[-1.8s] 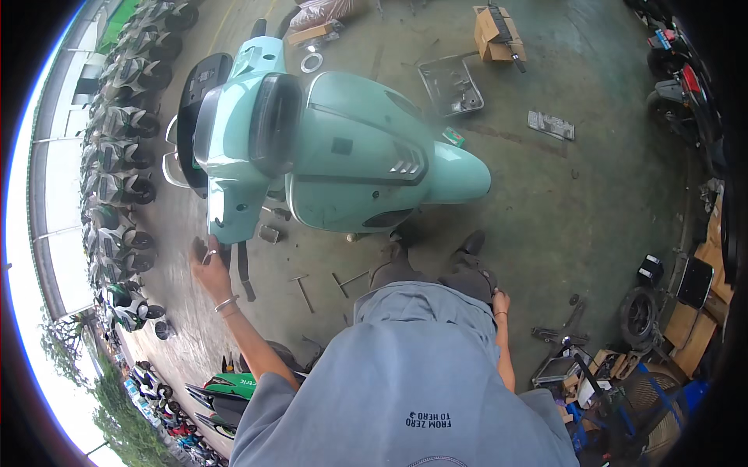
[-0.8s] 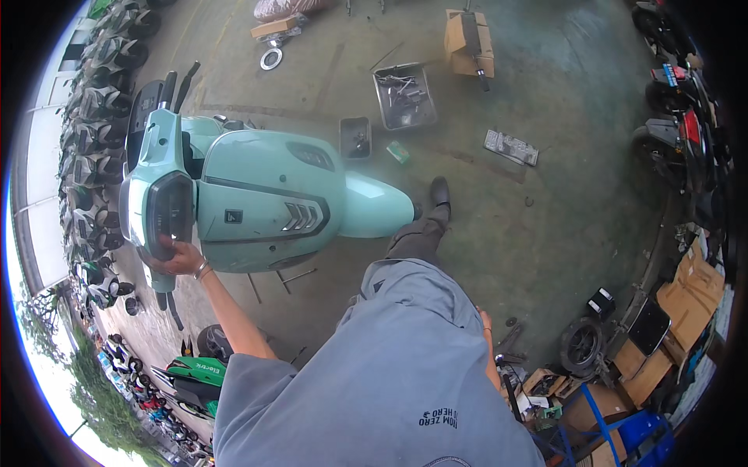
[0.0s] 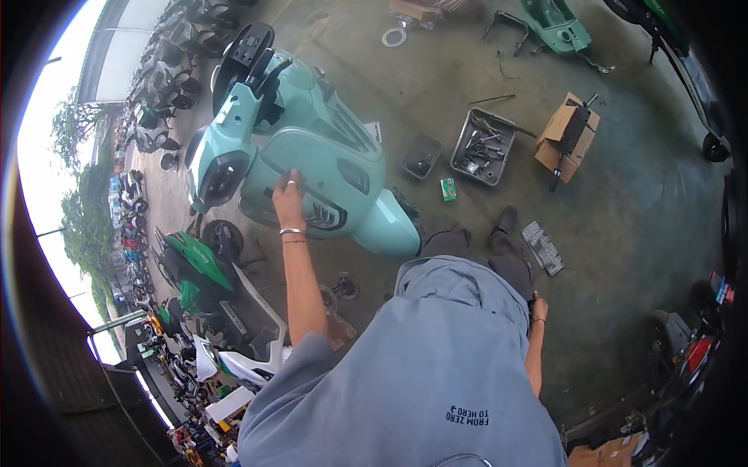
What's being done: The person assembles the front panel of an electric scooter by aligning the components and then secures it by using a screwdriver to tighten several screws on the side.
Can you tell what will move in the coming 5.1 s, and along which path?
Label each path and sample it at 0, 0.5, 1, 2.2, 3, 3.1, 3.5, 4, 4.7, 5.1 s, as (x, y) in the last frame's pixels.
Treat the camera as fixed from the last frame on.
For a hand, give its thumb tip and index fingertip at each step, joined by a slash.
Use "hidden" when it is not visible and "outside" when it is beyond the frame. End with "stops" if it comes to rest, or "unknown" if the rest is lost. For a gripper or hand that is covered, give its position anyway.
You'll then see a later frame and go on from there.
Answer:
long screwdriver with green and black handle: hidden hidden hidden hidden hidden hidden hidden hidden (296, 142) (304, 114)
left hand: (295, 167)/(292, 164) (272, 87)/(290, 100) (271, 81)/(283, 77) (245, 177)/(264, 173) (284, 140)/(271, 189) (303, 151)/(262, 191) (295, 152)/(279, 197) (296, 158)/(283, 198) (281, 154)/(274, 184) (284, 147)/(271, 182)
right hand: (540, 292)/(538, 294) (597, 284)/(592, 287) (566, 247)/(564, 253) (502, 108)/(505, 114) (303, 134)/(308, 136) (311, 135)/(316, 136) (306, 146)/(304, 142) (317, 155)/(318, 154) (299, 137)/(295, 136) (310, 113)/(299, 115)

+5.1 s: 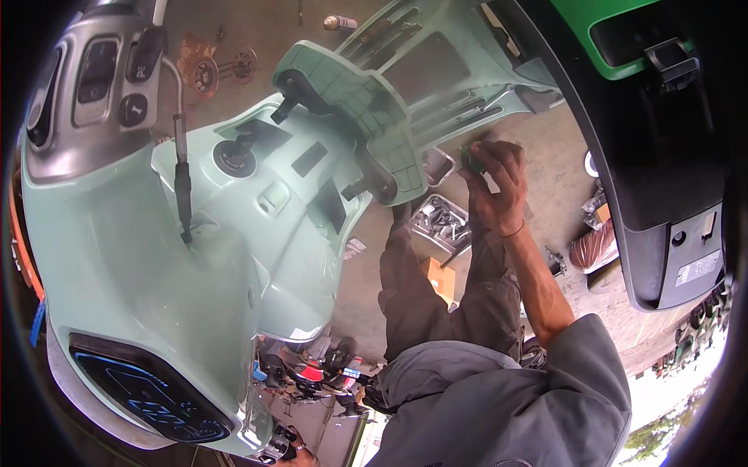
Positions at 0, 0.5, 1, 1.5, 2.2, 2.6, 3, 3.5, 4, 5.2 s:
long screwdriver with green and black handle: (471, 160) (452, 218) (428, 244) (487, 190) (486, 193) (486, 194) (486, 196) (464, 392) (517, 337) (497, 304)
small silver screw: hidden hidden hidden hidden hidden hidden hidden hidden (476, 322) (358, 347)
left hand: (297, 434)/(266, 433) (298, 428)/(272, 430) (286, 426)/(274, 434) (284, 429)/(274, 439) (280, 444)/(250, 449) (282, 438)/(276, 437) (292, 427)/(248, 428) (425, 401)/(428, 377) (465, 330)/(472, 318) (358, 358)/(359, 347)
right hand: (468, 174)/(472, 150) (402, 291)/(377, 277) (372, 316)/(366, 304) (471, 135)/(477, 131) (450, 113)/(453, 111) (451, 115)/(453, 114) (466, 153)/(469, 144) (449, 390)/(446, 382) (532, 322)/(527, 309) (566, 317)/(558, 285)

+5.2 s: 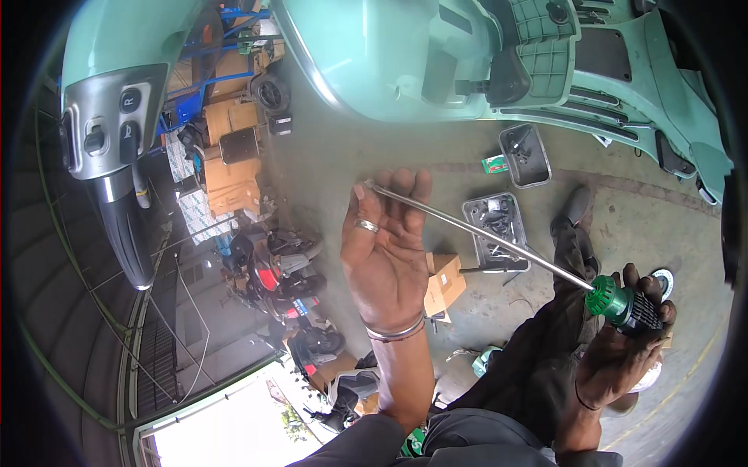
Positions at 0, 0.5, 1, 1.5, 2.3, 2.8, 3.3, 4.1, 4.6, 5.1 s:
long screwdriver with green and black handle: (579, 283) (589, 312) (521, 325) (536, 344) (398, 345) (393, 360) (492, 390) (539, 327) (603, 288) (624, 201)
small silver screw: (369, 184) (321, 197) (240, 246) (275, 287) (198, 295) (235, 281) (272, 345) (354, 299) (485, 93) outside
left hand: (353, 202)/(370, 184) (306, 206)/(326, 188) (225, 255)/(250, 236) (268, 304)/(292, 286) (199, 308)/(211, 279) (234, 287)/(246, 274) (282, 370)/(279, 341) (379, 341)/(354, 286) (271, 58)/(182, 64) outside/(166, 24)
right hand: (657, 348)/(664, 298) (641, 405)/(676, 346) (587, 406)/(591, 341) (578, 413)/(580, 358) (423, 396)/(435, 345) (424, 414)/(443, 367) (488, 440)/(524, 407) (542, 377)/(567, 333) (595, 359)/(628, 303) (622, 271)/(641, 226)

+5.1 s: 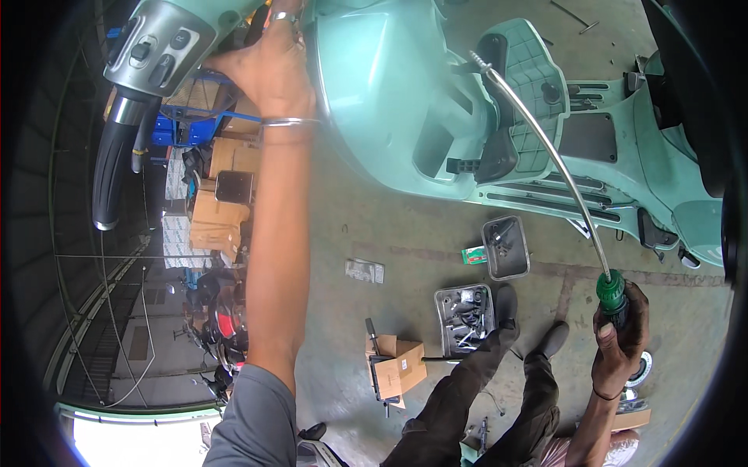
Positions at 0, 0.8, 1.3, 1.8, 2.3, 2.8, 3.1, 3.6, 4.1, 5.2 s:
long screwdriver with green and black handle: (603, 263) (588, 220) (565, 170) (552, 133) (531, 111) (513, 90) (502, 55) (369, 19) (428, 77) (504, 40)
small silver screw: (476, 57) (343, 41) (257, 29) (248, 15) (235, 13) hidden hidden hidden hidden hidden
left hand: outside/(225, 16) (217, 53)/(175, 59) (221, 52)/(208, 58) (220, 52)/(207, 58) (222, 54)/(212, 59) (224, 54)/(212, 59) (232, 43)/(220, 45) (282, 104)/(283, 99) (285, 87)/(271, 81) (280, 76)/(270, 56)
right hand: (602, 331)/(621, 287) (602, 291)/(626, 232) (588, 256)/(621, 180) (592, 248)/(626, 146) (587, 230)/(634, 125) (589, 245)/(652, 99) unknown

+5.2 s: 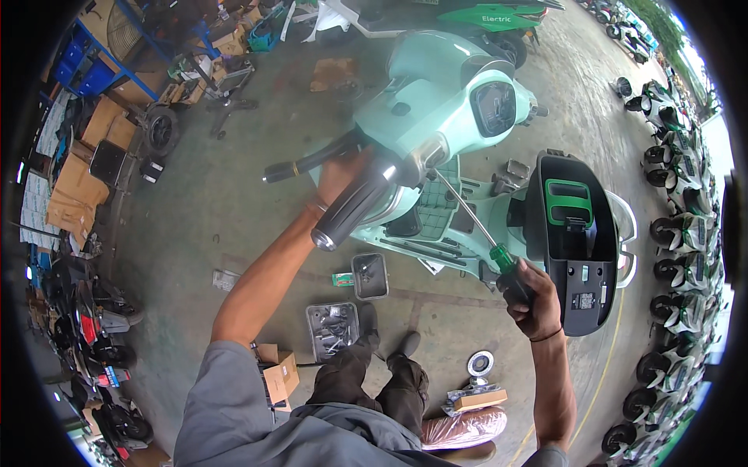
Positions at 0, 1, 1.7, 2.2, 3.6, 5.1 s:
long screwdriver with green and black handle: (492, 245) (491, 240) (495, 238) (488, 240) (494, 359) (382, 341)
left hand: (376, 168)/(377, 152) (370, 182)/(373, 154) (380, 174)/(379, 155) (370, 169)/(375, 144) (436, 260)/(425, 266) (317, 258)/(323, 257)
right hand: (524, 261)/(503, 259) (498, 274)/(511, 241) (495, 269)/(514, 232) (487, 284)/(493, 267) (489, 364)/(494, 367) (391, 357)/(393, 338)

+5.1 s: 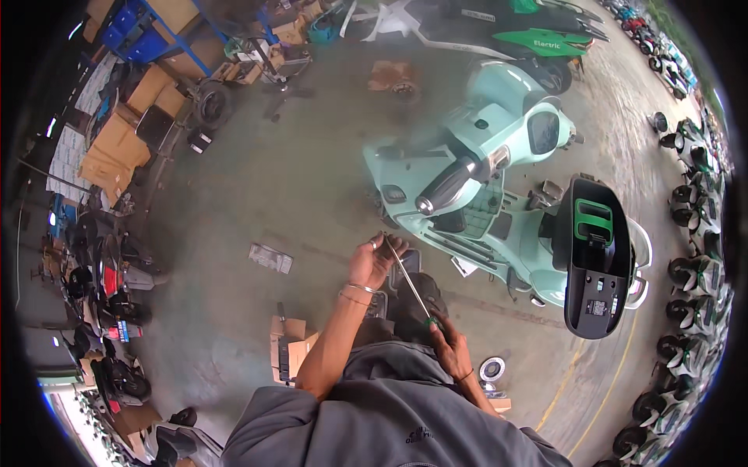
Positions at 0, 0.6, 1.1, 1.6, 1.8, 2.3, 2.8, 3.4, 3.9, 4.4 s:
long screwdriver with green and black handle: (425, 313) (349, 251) (350, 153) (357, 190) (331, 229) (358, 223) (400, 242) (419, 227) (420, 221) (417, 212)
small silver screw: hidden (303, 196) (325, 97) (391, 118) (395, 162) (429, 159) (449, 205) (455, 193) (468, 170) (466, 170)
left hand: (379, 236)/(384, 236) (298, 195)/(304, 197) (322, 96)/(326, 100) (389, 113)/(391, 118) (392, 153)/(393, 157) (424, 157)/(432, 158) (478, 149)/(478, 136) (493, 155)/(486, 140) stops
right hand: (432, 327)/(434, 312) (356, 265)/(366, 257) (351, 171)/(366, 171) (335, 211)/(352, 220) (304, 241)/(320, 253) (330, 239)/(344, 248) (373, 256)/(387, 262) (394, 241)/(409, 251) (399, 230)/(414, 242) (397, 219)/(414, 232)

